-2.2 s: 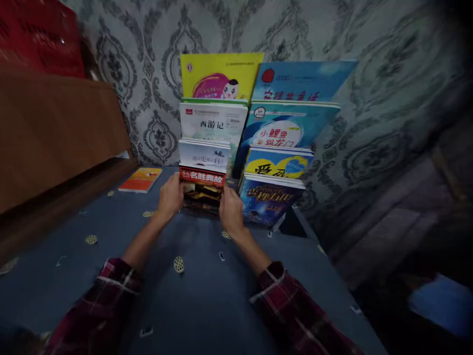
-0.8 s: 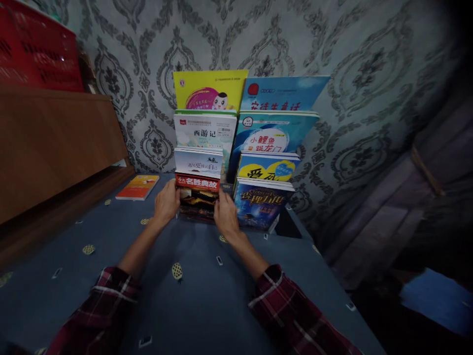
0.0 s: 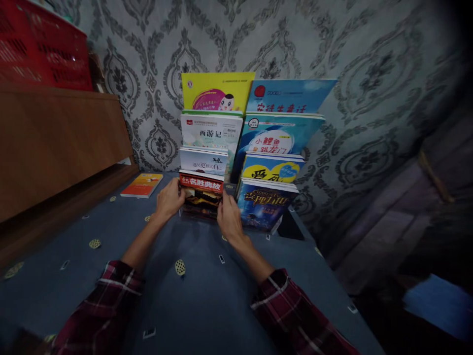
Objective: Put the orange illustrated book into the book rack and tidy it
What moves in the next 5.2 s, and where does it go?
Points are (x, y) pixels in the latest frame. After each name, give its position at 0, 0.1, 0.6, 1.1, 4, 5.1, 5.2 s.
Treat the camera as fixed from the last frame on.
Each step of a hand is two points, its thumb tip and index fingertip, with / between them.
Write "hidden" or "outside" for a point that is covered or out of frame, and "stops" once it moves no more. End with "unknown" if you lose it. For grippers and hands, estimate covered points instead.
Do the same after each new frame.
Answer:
orange illustrated book: (142, 184) (142, 184) (142, 184) (142, 184) (144, 229) (204, 264) (205, 264)
left hand: (181, 189)/(181, 187) (181, 190)/(181, 187) (181, 193)/(180, 184) (173, 201)/(176, 192) (141, 210)/(142, 204) (178, 252)/(179, 242) (182, 249)/(182, 243)
right hand: (222, 203)/(220, 189) (222, 203)/(219, 189) (221, 212)/(220, 194) (217, 225)/(217, 203) (212, 238)/(205, 231) (193, 262)/(186, 249) (192, 262)/(186, 248)

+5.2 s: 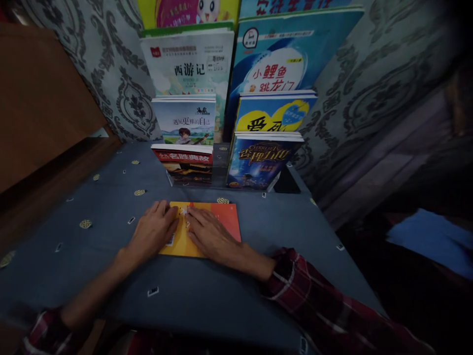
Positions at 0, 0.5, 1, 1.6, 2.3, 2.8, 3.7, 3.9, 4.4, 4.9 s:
left hand: (176, 218)/(177, 212) (180, 220)/(184, 209) (182, 219)/(183, 208) (193, 247)/(199, 227) (199, 258)/(202, 233) (155, 239)/(166, 232) (161, 264)/(173, 258) (164, 262)/(174, 258) (233, 273)/(236, 248) (236, 259)/(236, 236)
right hand: (188, 229)/(180, 216) (192, 233)/(197, 207) (213, 230)/(218, 206) (215, 229)/(217, 206) (220, 231)/(217, 212) (203, 255)/(189, 244) (191, 217)/(186, 203) (206, 210)/(201, 199) (234, 205)/(225, 201) (233, 206)/(225, 205)

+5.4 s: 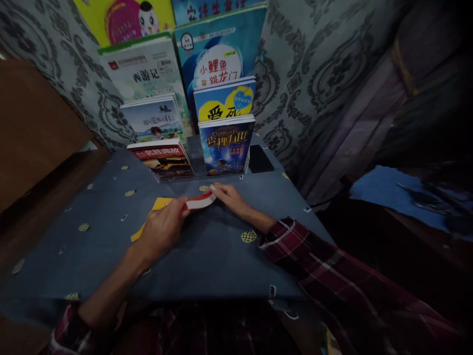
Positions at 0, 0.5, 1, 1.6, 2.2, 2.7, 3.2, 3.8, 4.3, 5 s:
orange illustrated book: (174, 209) (178, 212) (189, 218) stops
left hand: (184, 207)/(187, 201) (135, 164)/(146, 175) (165, 190)/(166, 189) (167, 195)/(173, 195) (165, 194)/(171, 192) (186, 203)/(189, 195) (197, 243)/(220, 244) (171, 210)/(179, 201) stops
right hand: (208, 185)/(203, 197) (199, 204)/(193, 205) (196, 204)/(204, 209) (174, 211)/(172, 210) (185, 208)/(181, 192) (204, 194)/(193, 187) (204, 196)/(192, 188) (198, 203)/(187, 198) (179, 264)/(164, 264) (201, 231)/(197, 210)

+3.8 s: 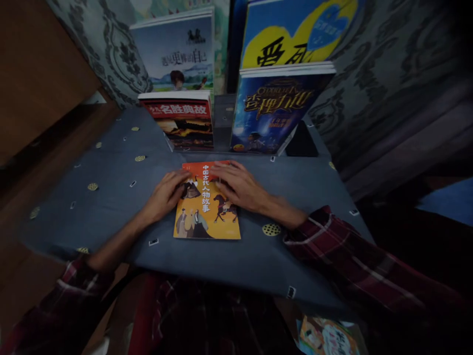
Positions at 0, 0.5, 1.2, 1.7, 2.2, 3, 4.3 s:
orange illustrated book: (207, 199) (207, 199) (207, 199) (196, 194) (187, 194) (189, 193) (181, 191)
left hand: (184, 186)/(194, 176) (182, 183)/(191, 174) (181, 183)/(190, 175) (175, 177)/(184, 170) (170, 173)/(179, 165) (205, 196)/(198, 178) (200, 183)/(197, 178)
right hand: (216, 183)/(203, 174) (189, 245)/(173, 242) (218, 215)/(215, 191) (214, 208)/(209, 186) (211, 199)/(203, 183) (219, 190)/(211, 180) (236, 173)/(227, 168)

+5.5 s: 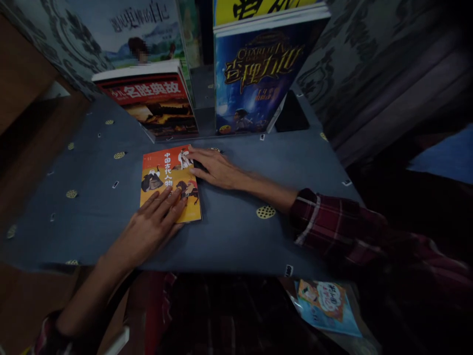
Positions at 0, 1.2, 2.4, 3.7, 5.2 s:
orange illustrated book: (170, 183) (169, 190) (169, 192) (170, 189) (159, 194)
left hand: (180, 222)/(187, 200) (165, 166)/(167, 152) (157, 165)/(154, 156) (146, 158)/(151, 158) (142, 163)/(149, 160)
right hand: (188, 171)/(180, 159) (186, 224)/(178, 177) (174, 207)/(176, 169) (176, 174)/(180, 164) (171, 178)/(167, 172)

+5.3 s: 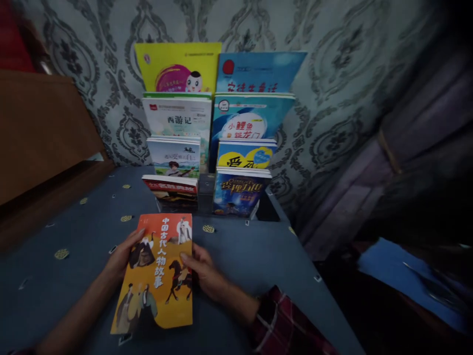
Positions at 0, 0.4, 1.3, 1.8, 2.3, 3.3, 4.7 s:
orange illustrated book: (158, 269) (160, 267) (163, 248) (160, 259) (158, 259) (162, 260) (169, 219)
left hand: (150, 232)/(155, 228) (156, 230)/(166, 231) (145, 242)/(156, 233) (141, 274)/(155, 257) (148, 267)/(159, 259) (151, 272)/(164, 260) (162, 219)/(169, 215)
right hand: (180, 256)/(172, 246) (184, 254)/(176, 244) (183, 256)/(175, 239) (184, 274)/(175, 256) (184, 273)/(177, 259) (186, 281)/(177, 255) (182, 226)/(181, 215)

